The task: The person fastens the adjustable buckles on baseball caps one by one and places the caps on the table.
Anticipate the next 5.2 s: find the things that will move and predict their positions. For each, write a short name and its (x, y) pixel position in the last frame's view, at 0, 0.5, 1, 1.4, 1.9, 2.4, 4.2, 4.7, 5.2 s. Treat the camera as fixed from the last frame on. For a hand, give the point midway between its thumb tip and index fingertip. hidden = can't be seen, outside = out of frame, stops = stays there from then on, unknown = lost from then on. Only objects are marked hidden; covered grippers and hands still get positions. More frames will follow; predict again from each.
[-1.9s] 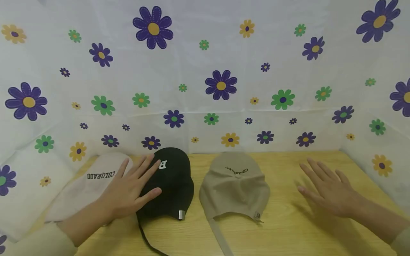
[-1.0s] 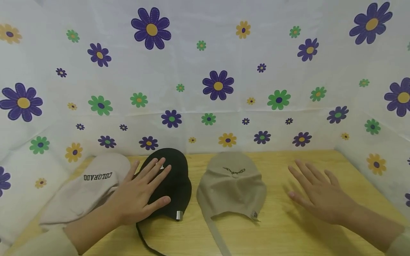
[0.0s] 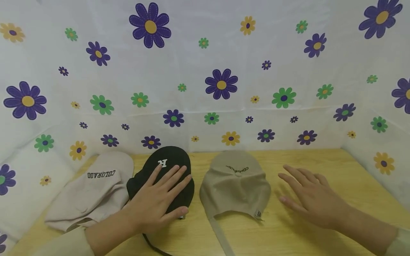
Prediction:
khaki baseball cap: (235, 184) (235, 184) (235, 184) (235, 184) (235, 184) (235, 184) (232, 186) (227, 187) (226, 189)
left hand: (185, 188) (190, 195) (198, 202) (206, 210) (218, 222) (221, 239) (222, 242) (216, 218) (219, 216)
right hand: (268, 183) (261, 187) (255, 198) (251, 207) (249, 217) (249, 214) (243, 208) (235, 207) (233, 207)

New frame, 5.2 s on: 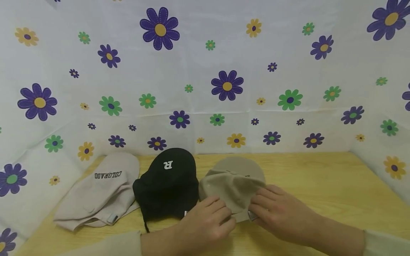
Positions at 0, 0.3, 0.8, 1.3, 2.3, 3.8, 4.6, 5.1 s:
left hand: (226, 216) (226, 215) (226, 215) (227, 214) (229, 214) (233, 221) (227, 216) (227, 215)
right hand: (240, 208) (240, 207) (239, 209) (238, 209) (238, 208) (236, 217) stops

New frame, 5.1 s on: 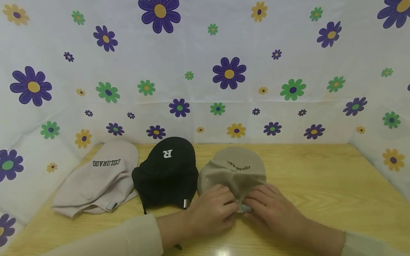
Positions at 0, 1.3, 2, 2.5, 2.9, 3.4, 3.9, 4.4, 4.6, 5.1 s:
left hand: (227, 204) (227, 203) (226, 201) (230, 201) (231, 203) (231, 202) (231, 201) (227, 198) stops
right hand: (234, 205) (234, 202) (234, 200) (235, 200) (235, 202) (233, 202) (238, 197) (238, 196) (237, 195) (236, 198)

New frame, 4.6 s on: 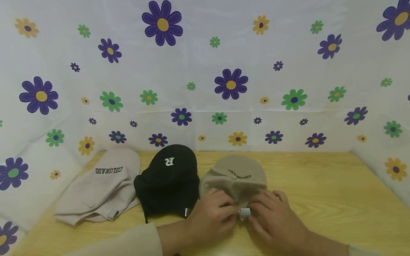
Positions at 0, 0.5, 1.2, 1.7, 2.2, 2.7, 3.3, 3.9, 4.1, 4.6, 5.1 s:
left hand: (228, 206) (228, 208) (226, 211) (230, 212) (231, 214) (228, 214) stops
right hand: (238, 205) (237, 208) (237, 211) (235, 213) (233, 216) (233, 214) (236, 215) (242, 216) (243, 216) (235, 214) (230, 216)

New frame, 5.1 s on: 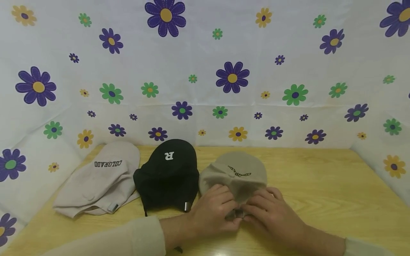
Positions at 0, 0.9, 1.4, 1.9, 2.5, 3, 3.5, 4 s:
right hand: (233, 207) (234, 209) (236, 210) (236, 208) (238, 208) (238, 207) (240, 207) (246, 208)

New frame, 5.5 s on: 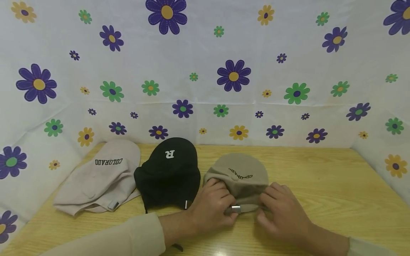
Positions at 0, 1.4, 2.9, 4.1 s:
right hand: (251, 203) (236, 207) (242, 207) (235, 204)

